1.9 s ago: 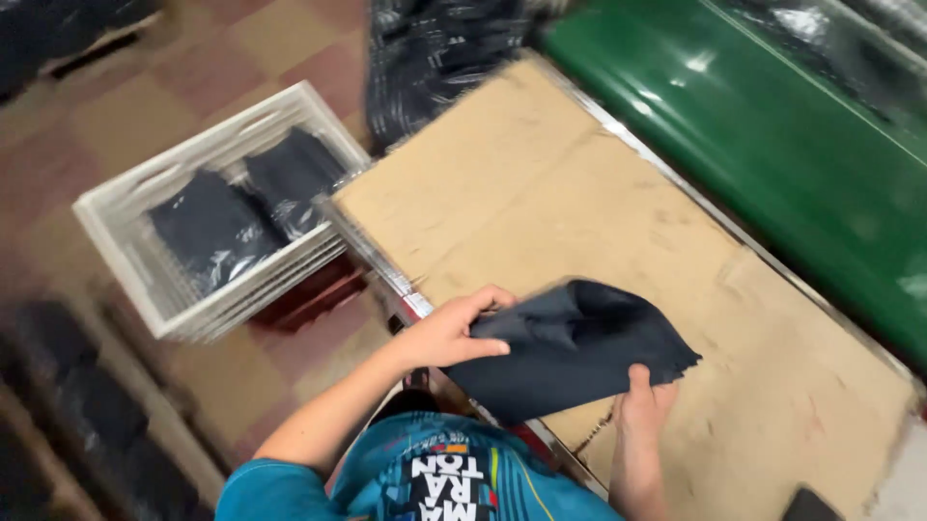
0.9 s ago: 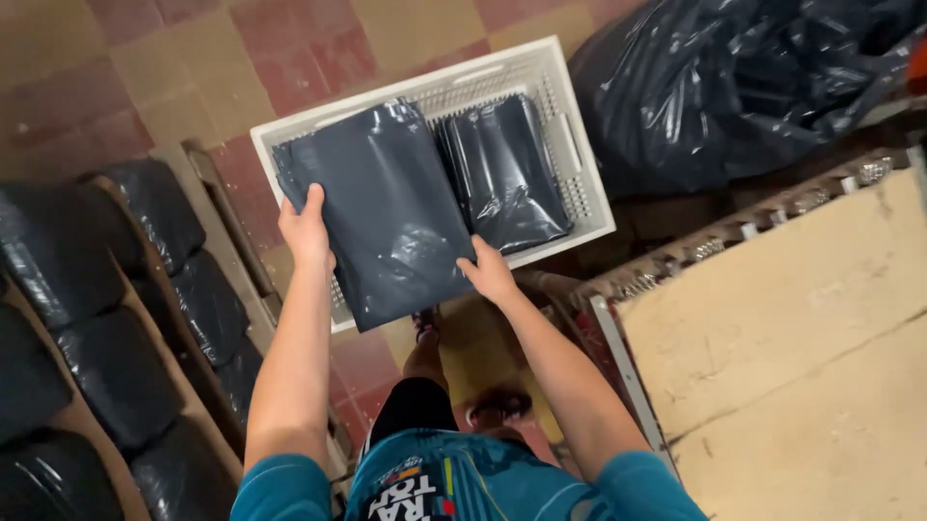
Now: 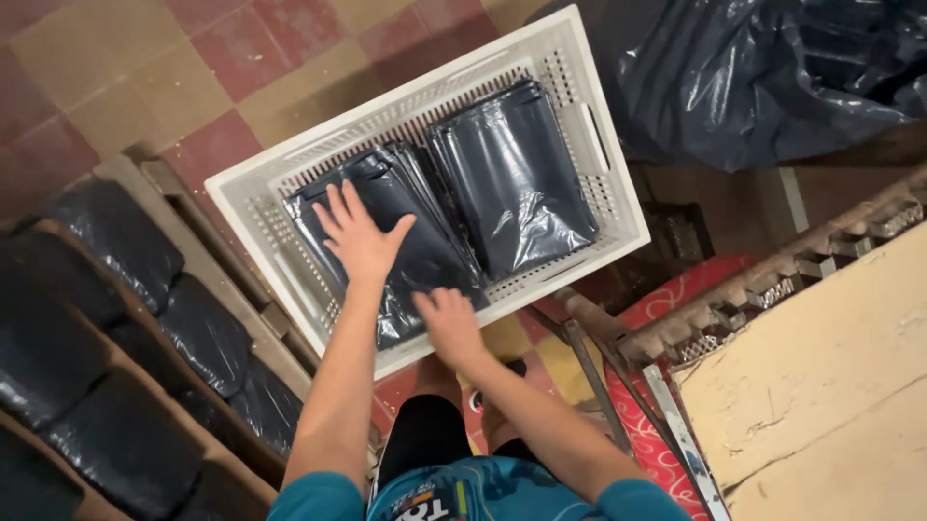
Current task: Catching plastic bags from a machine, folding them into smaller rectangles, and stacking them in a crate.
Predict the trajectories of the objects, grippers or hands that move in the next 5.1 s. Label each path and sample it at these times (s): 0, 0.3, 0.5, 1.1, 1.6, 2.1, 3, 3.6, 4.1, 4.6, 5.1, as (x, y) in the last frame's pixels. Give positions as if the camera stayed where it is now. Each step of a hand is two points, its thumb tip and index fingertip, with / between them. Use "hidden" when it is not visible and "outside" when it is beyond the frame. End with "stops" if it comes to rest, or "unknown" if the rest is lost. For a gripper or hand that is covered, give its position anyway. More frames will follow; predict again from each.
black plastic bag: (391, 246) (381, 239) (387, 234) (458, 263) stops
left hand: (409, 220)/(344, 188) (429, 198)/(362, 172) (433, 194)/(364, 168) (410, 244)/(367, 217) (620, 399)/(618, 382) outside (885, 479)/(874, 467) (892, 443)/(872, 436) (893, 441)/(873, 435) outside outside
right hand: (435, 311)/(421, 291) (434, 322)/(421, 268) (435, 305)/(420, 262) (479, 399)/(468, 366) outside outside outside outside outside outside outside

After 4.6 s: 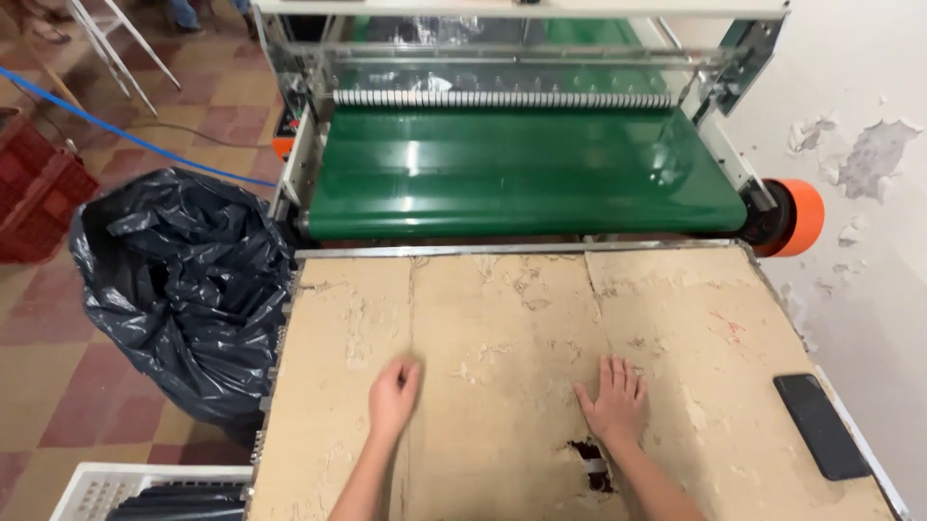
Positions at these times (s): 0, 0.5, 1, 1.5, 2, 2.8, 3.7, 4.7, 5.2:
black plastic bag: (456, 36) (456, 36) (476, 198) (552, 357) outside (495, 356) (494, 389) (504, 345) (498, 355)
left hand: (415, 367)/(408, 382) (439, 249)/(447, 255) (423, 275)/(431, 278) outside outside (338, 468)/(303, 474) outside (509, 366)/(500, 334) (490, 359)/(483, 325)
right hand: (575, 383)/(605, 355) (577, 388)/(605, 360) (576, 390)/(603, 366) (686, 364)/(684, 347) outside (658, 408)/(666, 403) (681, 468)/(689, 477) (594, 259)/(621, 250) (591, 262)/(597, 255)

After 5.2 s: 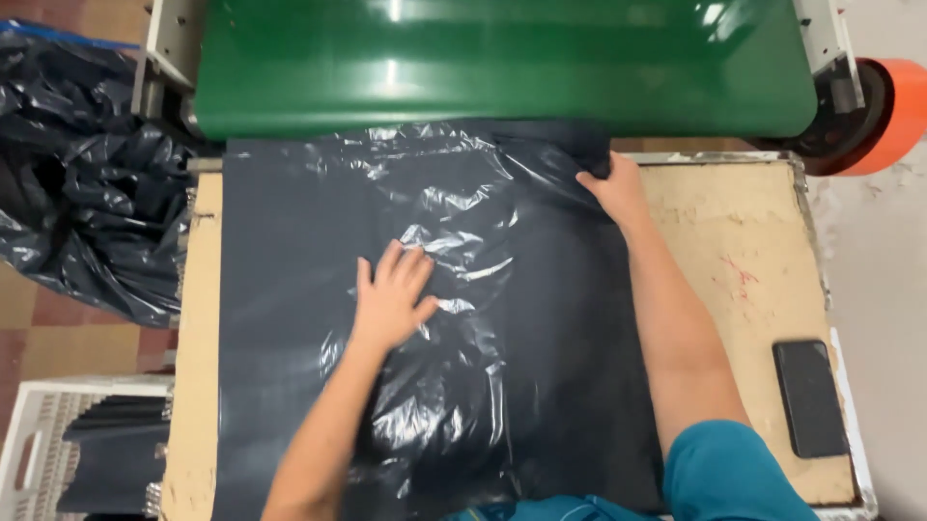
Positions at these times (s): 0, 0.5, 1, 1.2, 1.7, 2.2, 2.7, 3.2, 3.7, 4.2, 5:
black plastic bag: (427, 326) (428, 376) (426, 380) (420, 381) (422, 381) (428, 378) (430, 385) (427, 382) (434, 374) (442, 378) (449, 388)
left hand: (436, 302)/(429, 261) (288, 323)/(283, 299) (193, 334)/(191, 307) (347, 304)/(330, 264) (301, 288)/(292, 258) (236, 260)/(227, 260) (231, 451)/(239, 433) (309, 451)/(287, 438) (315, 436)/(274, 399) (389, 367)/(359, 318) (324, 494)/(323, 492)
right hand: (580, 175)/(591, 165) (622, 315)/(603, 311) (624, 310)/(606, 290) (458, 330)/(458, 291) (565, 253)/(563, 229) (573, 246)/(580, 237) (627, 408)/(621, 401) (547, 443)/(569, 419) (520, 408)/(555, 359) (504, 340)/(528, 298) (389, 489)/(378, 439)

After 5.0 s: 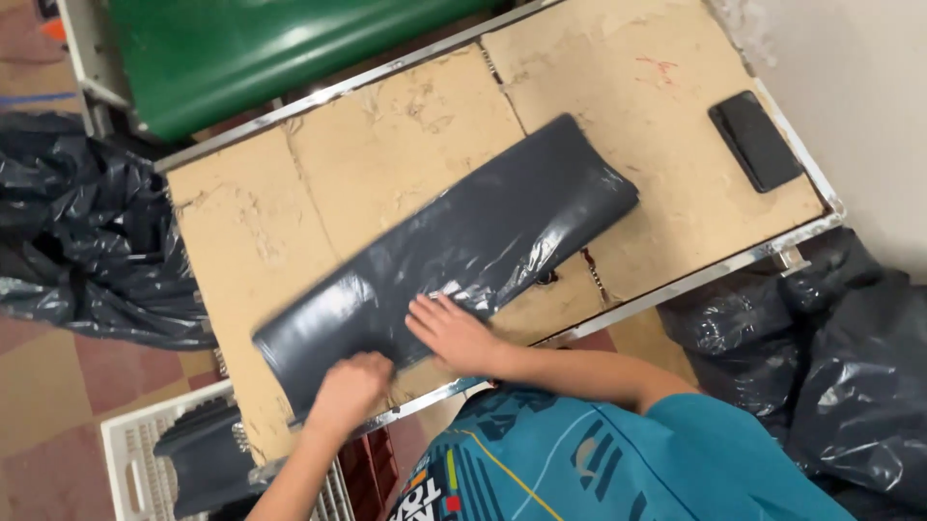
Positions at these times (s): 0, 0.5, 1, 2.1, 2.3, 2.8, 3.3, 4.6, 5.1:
black plastic bag: (449, 260) (479, 293) (519, 221) (522, 232) (522, 238) (534, 258) outside outside outside
left hand: (379, 381)/(377, 380) (419, 241)/(447, 281) (434, 256)/(430, 267) (505, 206)/(476, 172) (509, 202)/(476, 174) (478, 260)/(467, 261) outside outside outside
right hand: (432, 359)/(405, 320) (489, 320)/(489, 334) (547, 302)/(540, 295) (563, 205)/(578, 156) (566, 197)/(588, 150) (580, 202)/(558, 186) (290, 497)/(269, 449) outside outside

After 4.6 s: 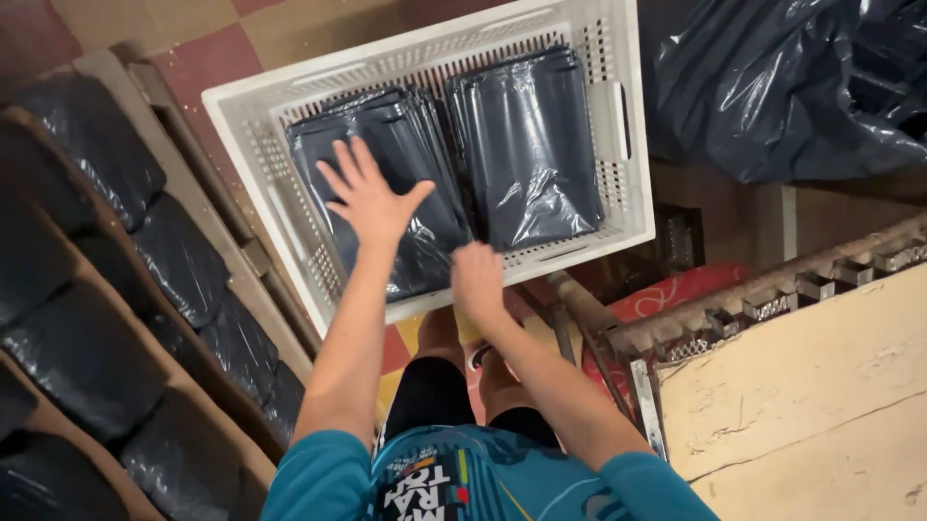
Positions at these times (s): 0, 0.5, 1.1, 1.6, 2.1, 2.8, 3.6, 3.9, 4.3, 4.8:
black plastic bag: (380, 195) (385, 188) (459, 226) stops
left hand: (432, 187)/(356, 141) (448, 167)/(373, 121) (503, 283)/(473, 246) outside/(758, 504) outside (847, 479)/(836, 463) (824, 469)/(816, 462) stops
right hand: (458, 264)/(459, 263) (396, 316)/(394, 280) (628, 514)/(613, 475) outside outside outside outside outside stops

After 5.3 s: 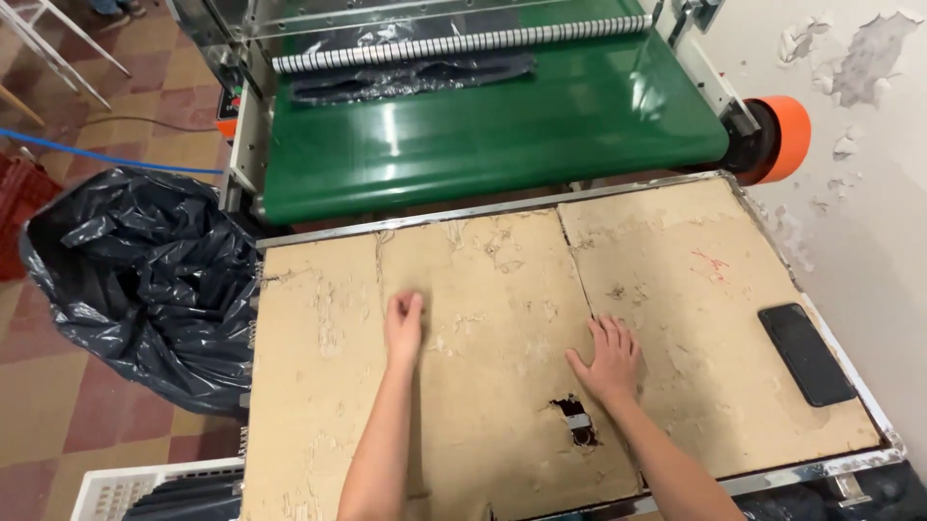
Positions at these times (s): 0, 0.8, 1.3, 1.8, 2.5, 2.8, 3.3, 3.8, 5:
black plastic bag: (410, 61) (430, 189) (636, 505) outside (480, 337) (477, 344) (479, 344) (485, 386) (492, 306)
left hand: (415, 295)/(412, 294) (382, 264)/(388, 289) outside outside/(31, 515) (337, 465)/(312, 470) (317, 448)/(311, 454) (316, 459)/(313, 466) outside (479, 293)/(462, 265)
right hand: (567, 348)/(589, 322) (574, 352)/(590, 326) (616, 362)/(661, 318) outside (650, 384)/(667, 375) (680, 379)/(688, 384) (677, 407)/(692, 388) (705, 459)/(719, 437) (572, 208)/(589, 184)

